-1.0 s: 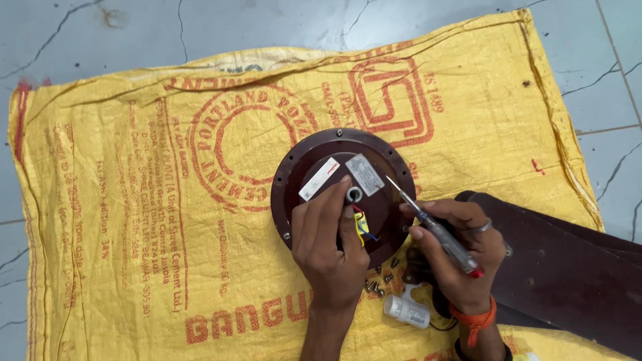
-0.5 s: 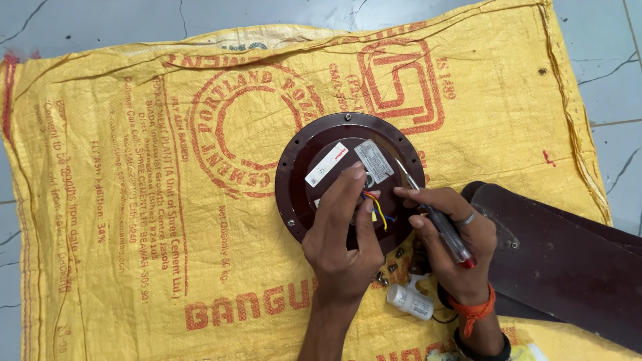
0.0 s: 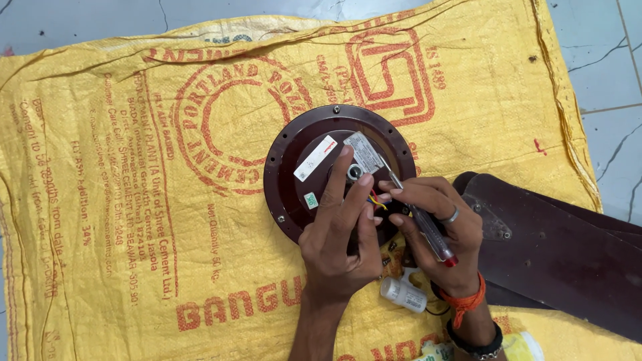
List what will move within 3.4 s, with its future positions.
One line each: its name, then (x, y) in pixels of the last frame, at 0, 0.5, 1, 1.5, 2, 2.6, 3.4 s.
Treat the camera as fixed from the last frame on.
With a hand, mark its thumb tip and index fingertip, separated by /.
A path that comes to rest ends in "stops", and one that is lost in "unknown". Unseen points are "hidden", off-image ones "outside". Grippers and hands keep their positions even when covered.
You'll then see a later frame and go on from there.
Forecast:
bundle of red, yellow and blue fan wires: (376, 202) (383, 193) (372, 187) (374, 186) (372, 187) (371, 189) (375, 191)
left hand: (367, 202)/(363, 176) (374, 198)/(379, 171) (372, 196)/(347, 173) (371, 195)/(351, 173) (378, 193)/(339, 165) (381, 194)/(342, 166) (370, 193)/(339, 163)
right hand: (386, 215)/(395, 190) (388, 215)/(400, 189) (387, 215)/(398, 188) (388, 215)/(397, 188) (386, 223)/(394, 190) (379, 225)/(395, 192) (396, 209)/(402, 194)

